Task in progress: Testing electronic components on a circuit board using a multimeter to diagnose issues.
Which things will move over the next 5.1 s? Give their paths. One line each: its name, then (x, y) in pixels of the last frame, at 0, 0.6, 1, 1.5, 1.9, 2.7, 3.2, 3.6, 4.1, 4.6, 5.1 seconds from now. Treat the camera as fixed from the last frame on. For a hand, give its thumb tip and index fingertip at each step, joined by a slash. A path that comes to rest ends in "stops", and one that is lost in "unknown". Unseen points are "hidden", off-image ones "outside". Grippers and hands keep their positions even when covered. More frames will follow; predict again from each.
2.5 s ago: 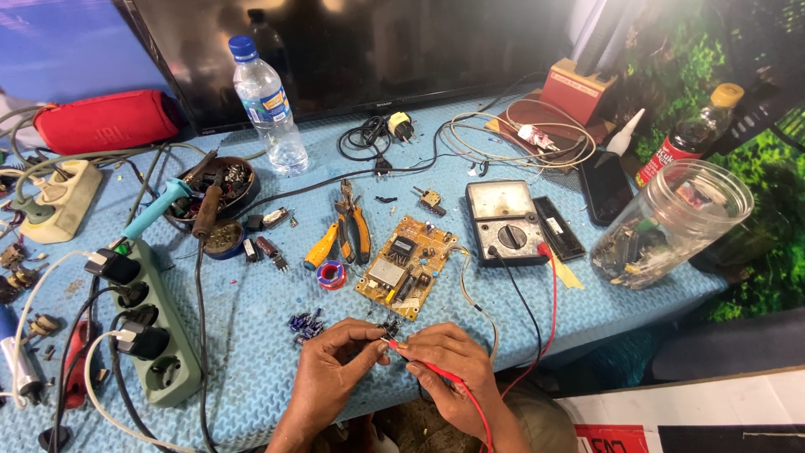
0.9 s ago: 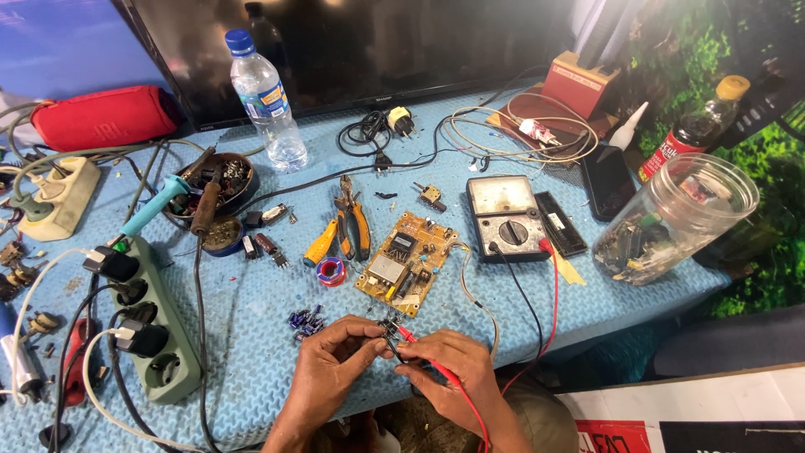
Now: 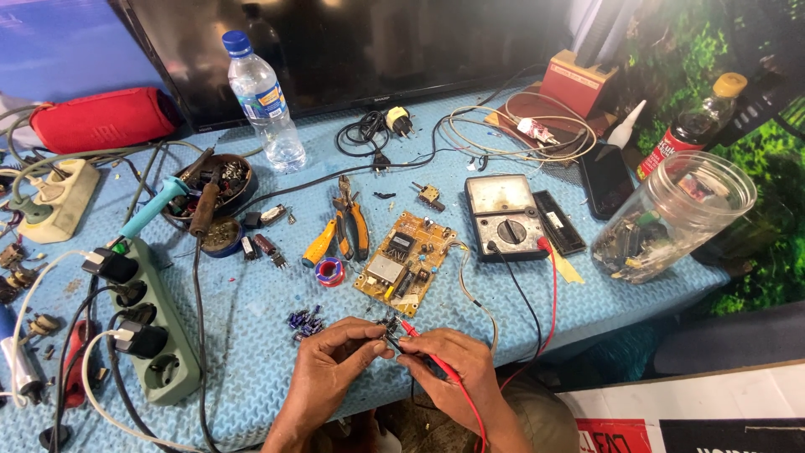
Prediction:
red multimeter probe: (430, 354) (431, 354) (429, 355) (427, 367) (425, 367) (426, 368) (426, 367) (426, 365) (427, 357) (456, 329) (466, 322)
black multimeter probe: (409, 357) (409, 358) (408, 359) (404, 368) (404, 371) (405, 371) (405, 370) (405, 369) (416, 364) (440, 331) (448, 323)
left hand: (381, 343)/(388, 333) (381, 344)/(387, 336) (381, 343)/(387, 335) (381, 344)/(386, 334) (382, 345)/(388, 336) (382, 345)/(388, 337) (382, 345)/(388, 340) (382, 345)/(388, 340) (387, 351)/(391, 342) (346, 347)/(343, 336) (281, 299)/(286, 280)
right hand: (399, 362)/(400, 344) (400, 363)/(399, 345) (397, 366)/(398, 345) (406, 372)/(395, 355) (406, 374)/(394, 358) (405, 374)/(393, 359) (406, 372)/(393, 357) (405, 371)/(394, 355) (395, 368)/(395, 353) (424, 336)/(423, 321) (436, 328)/(435, 311)

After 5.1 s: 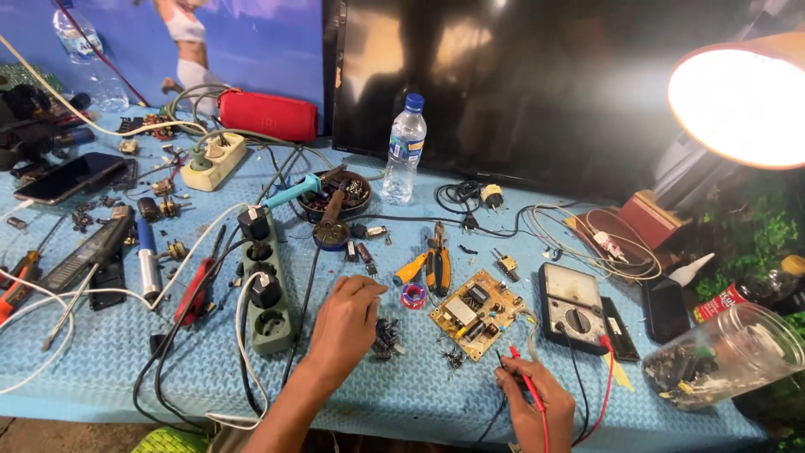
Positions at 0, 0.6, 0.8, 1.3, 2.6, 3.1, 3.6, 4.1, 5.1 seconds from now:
red multimeter probe: (528, 380) (526, 383) (524, 381) (529, 388) (507, 391) (504, 392) (512, 392) (508, 402) (510, 402)
black multimeter probe: (511, 375) (512, 376) (510, 375) (515, 382) (495, 389) (494, 393) (487, 387) (494, 395) (495, 393)
dark brown component with metal legs: (365, 257) (373, 253) (375, 251) (449, 343) (467, 371) stops
left hand: (376, 301)/(384, 287) (352, 256)/(365, 260) (375, 255)/(375, 245) (452, 349)/(453, 338) (460, 380)/(469, 358) (461, 379)/(469, 363) stops
right hand: (498, 376)/(501, 361) (498, 377)/(501, 360) (498, 377)/(499, 361) (500, 378)/(501, 367) (480, 384)/(478, 369) (477, 385)/(476, 367) (492, 384)/(485, 363) (487, 395)/(484, 374) (489, 393)/(483, 373)

